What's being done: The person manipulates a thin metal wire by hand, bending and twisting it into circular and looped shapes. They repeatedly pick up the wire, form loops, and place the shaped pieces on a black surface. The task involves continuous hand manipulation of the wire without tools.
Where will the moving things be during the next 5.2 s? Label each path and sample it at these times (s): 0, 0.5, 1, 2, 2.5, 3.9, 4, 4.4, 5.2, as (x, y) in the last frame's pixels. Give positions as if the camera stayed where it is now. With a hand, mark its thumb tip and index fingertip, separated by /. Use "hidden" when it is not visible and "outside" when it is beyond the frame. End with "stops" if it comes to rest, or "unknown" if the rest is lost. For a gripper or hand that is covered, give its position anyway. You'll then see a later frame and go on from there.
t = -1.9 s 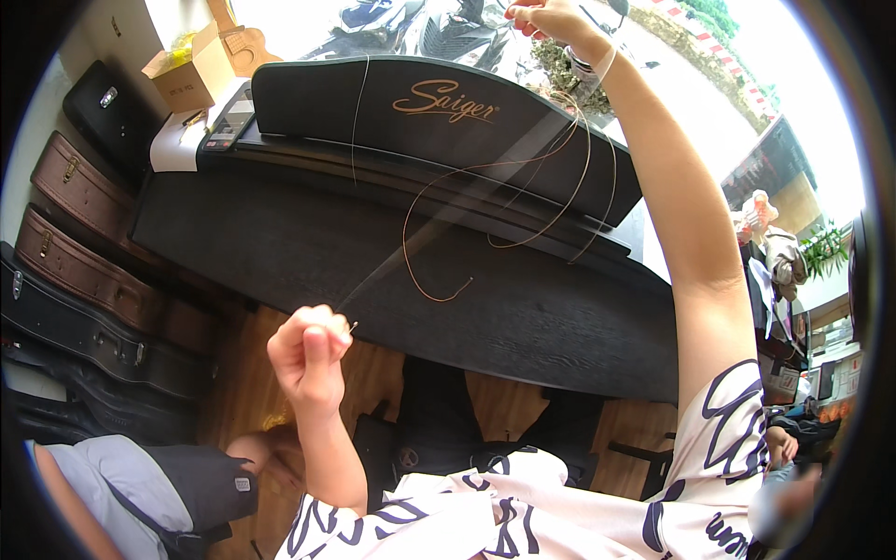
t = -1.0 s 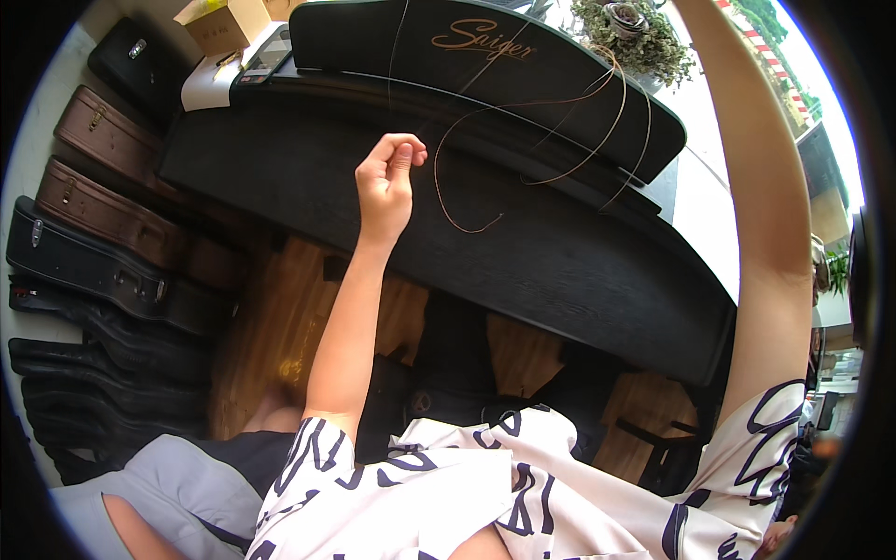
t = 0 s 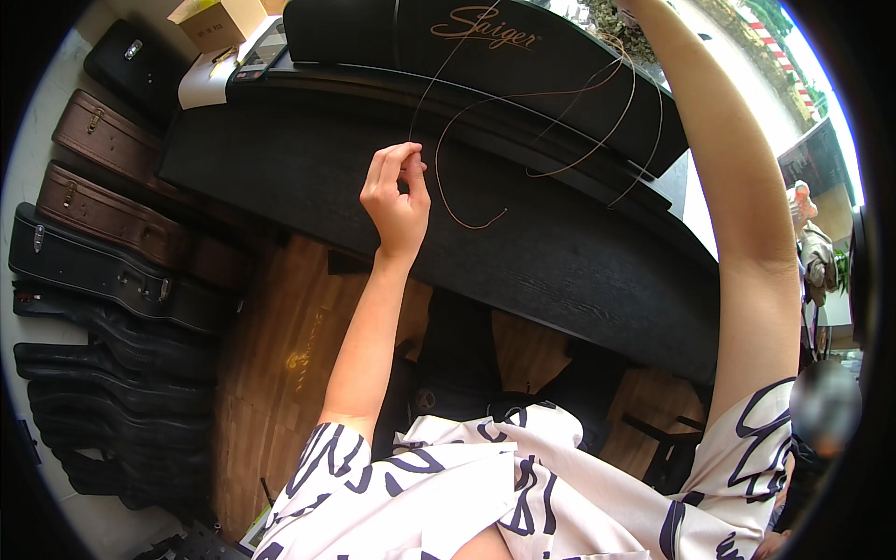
thin silver wire: (456, 49) (531, 52) (496, 95) (534, 117) (498, 86) (403, 42) (394, 38) (378, 43) (378, 43)
left hand: (415, 152)/(419, 148) (418, 154)/(421, 148) (428, 146)/(429, 143) (442, 154)/(443, 151) (451, 153)/(451, 150) (426, 146)/(428, 145) (412, 145)/(412, 144) (420, 157)/(436, 167) (424, 174)/(415, 210)
right hand: outside (590, 7)/outside (555, 1)/outside (571, 46)/(559, 50) (542, 2)/(541, 13) outside outside (550, 258)/(538, 246) (548, 254)/(538, 248)

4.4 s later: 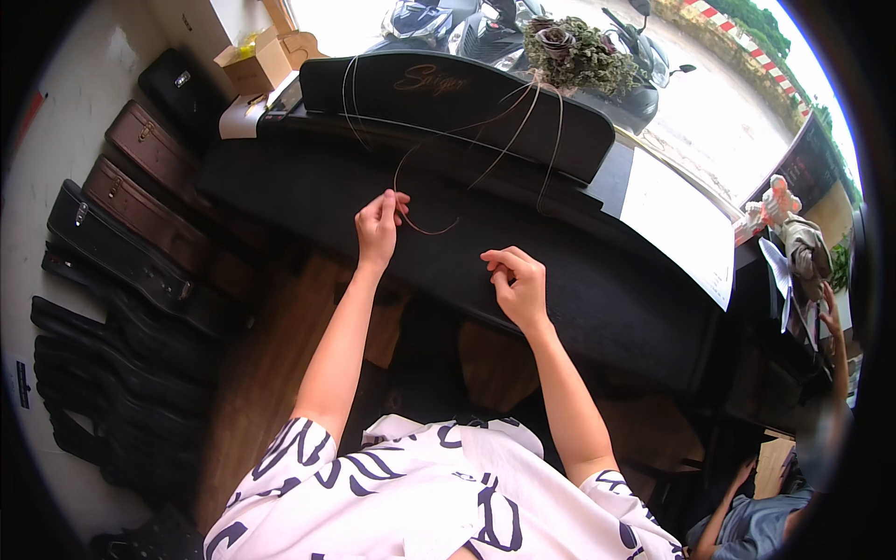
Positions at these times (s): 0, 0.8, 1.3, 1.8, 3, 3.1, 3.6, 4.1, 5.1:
thick bronze wire: (518, 129) (518, 129) (532, 126) (537, 137) (586, 193) (606, 202) (608, 272) (660, 251) (714, 305)
curved copper wire: (413, 148) (413, 148) (413, 148) (413, 148) (397, 152) (409, 152) (413, 219) (395, 147) (445, 233)
left hand: (390, 188)/(406, 198) (392, 202)/(387, 232) (496, 185)/(492, 178) (496, 199)/(498, 196) (536, 116)/(535, 108) (534, 94)/(528, 85) (511, 78)/(506, 75) (532, 114)/(522, 119) (470, 50)/(460, 47)
right hand: (499, 270)/(484, 257) (496, 265)/(485, 260) (505, 265)/(494, 256) (529, 259)/(569, 218) (552, 309)/(536, 331) (557, 336)/(548, 365) (590, 448)/(589, 463) (630, 423)/(623, 442) (731, 501)/(704, 504)

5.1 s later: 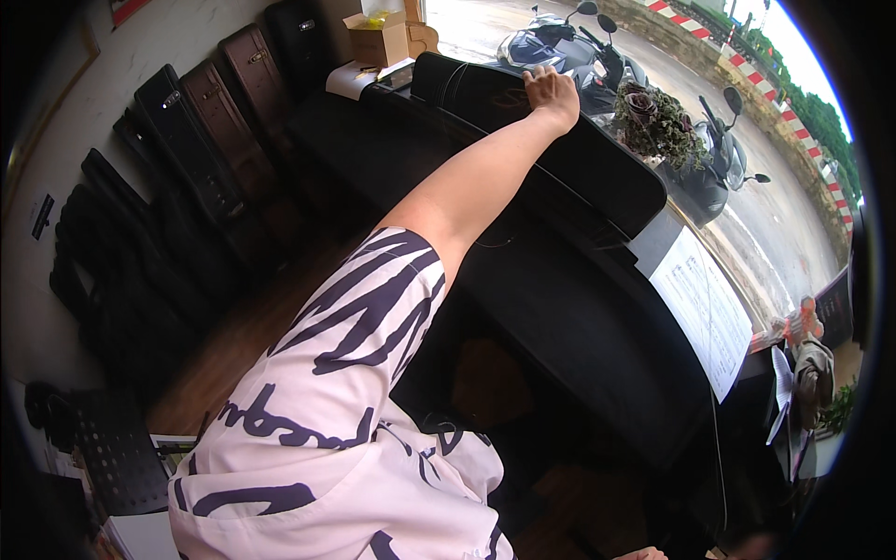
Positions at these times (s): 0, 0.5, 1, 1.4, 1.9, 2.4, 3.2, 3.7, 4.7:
thick bronze wire: (711, 385) (737, 375) (709, 383) (718, 369) (705, 378) (699, 355) (696, 349) (693, 355) (704, 379)
curved copper wire: (493, 244) (452, 220) (455, 190) stops
thin wire with curled end: (614, 195) (614, 195) (689, 292) (666, 269) (661, 255) (660, 241) (654, 84) (555, 137) (566, 242)
left hand: (566, 90)/(559, 86) (578, 88)/(563, 67) (661, 314)/(656, 303) (648, 277)/(641, 274) (649, 259)/(642, 257) (681, 230)/(669, 246) (647, 30)/(646, 43) (531, 139)/(533, 156) (521, 225)/(527, 225)
right hand: outside (657, 534)/(621, 544) (651, 519)/(617, 531) (655, 498)/(634, 501) (619, 489)/(610, 478) (610, 480)/(593, 465) (579, 476)/(557, 466) (615, 476)/(592, 464) (653, 437)/(652, 428)

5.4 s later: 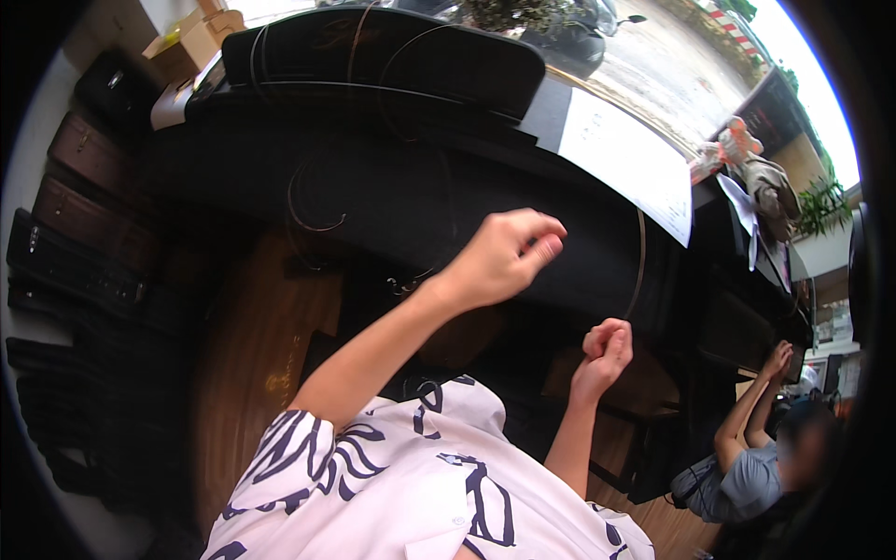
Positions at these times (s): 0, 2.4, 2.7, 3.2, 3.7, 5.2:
thick bronze wire: (641, 231) (308, 365) (392, 398) (468, 391) (509, 390) (437, 338)
left hand: (552, 238)/(554, 230) (226, 423)/(226, 418) (385, 393)/(390, 390) (448, 424)/(444, 415) (450, 418)/(449, 416) (397, 364)/(416, 344)
right hand: (623, 327)/(600, 332) (481, 382)/(496, 398) (397, 413)/(421, 438) (423, 415)/(428, 427) (468, 400)/(475, 412) (431, 338)/(462, 355)

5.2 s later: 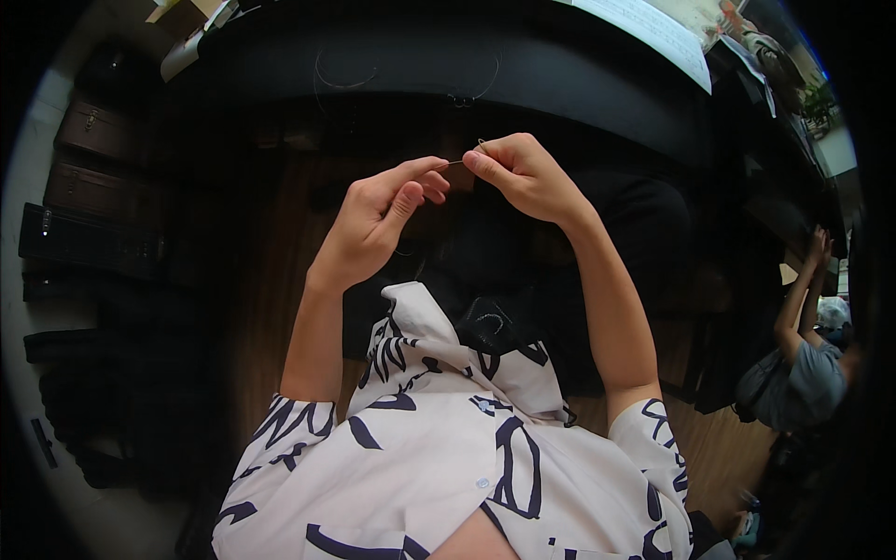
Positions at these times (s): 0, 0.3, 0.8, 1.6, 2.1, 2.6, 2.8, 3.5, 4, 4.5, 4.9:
thick bronze wire: (469, 157) (467, 162) (473, 163) (495, 174) (461, 208) (473, 188) (489, 180) (497, 187) (495, 185) (482, 182) (478, 193)
left hand: (428, 182)/(447, 171) (463, 136)/(456, 140) (465, 181)/(468, 161) (455, 215)/(446, 225) (403, 183)/(401, 195) (451, 180)/(461, 176) (491, 202)/(482, 175) (487, 212)/(487, 207) (463, 228)/(461, 222) (408, 180)/(432, 213) (398, 177)/(422, 177)
right hand: (463, 159)/(502, 185) (486, 142)/(514, 186) (473, 161)/(439, 185) (469, 200)/(474, 203) (455, 224)/(483, 242) (478, 197)/(490, 235) (475, 196)/(477, 229) (464, 197)/(477, 212) (468, 212)/(493, 227) (464, 223)/(495, 234) (469, 224)/(505, 243)

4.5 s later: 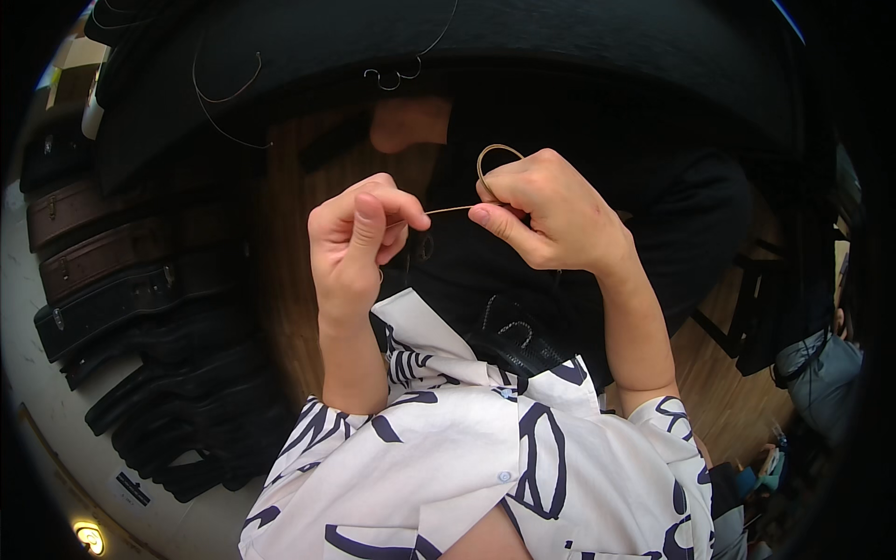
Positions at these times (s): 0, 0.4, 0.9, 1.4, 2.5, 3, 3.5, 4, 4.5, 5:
thick bronze wire: (493, 157) (488, 182) (499, 200) (498, 195) (511, 146) (491, 163) (485, 170) (505, 150) (490, 154) (455, 154)
left hand: (370, 200)/(422, 222) (352, 205)/(397, 176) (443, 181)/(447, 167) (449, 182)/(455, 167) (462, 194)/(458, 177) (460, 177)/(454, 169) (486, 199)/(477, 160) (485, 218)/(487, 179) (484, 181)/(489, 171) (432, 164)/(437, 162)
right hand: (474, 213)/(520, 221) (481, 223)/(534, 238) (531, 208)/(577, 228) (548, 180)/(585, 214) (552, 127)/(585, 184) (534, 128)/(566, 183) (521, 148)/(556, 200) (543, 135)/(569, 193) (529, 130)/(567, 181) (489, 133)/(484, 148)

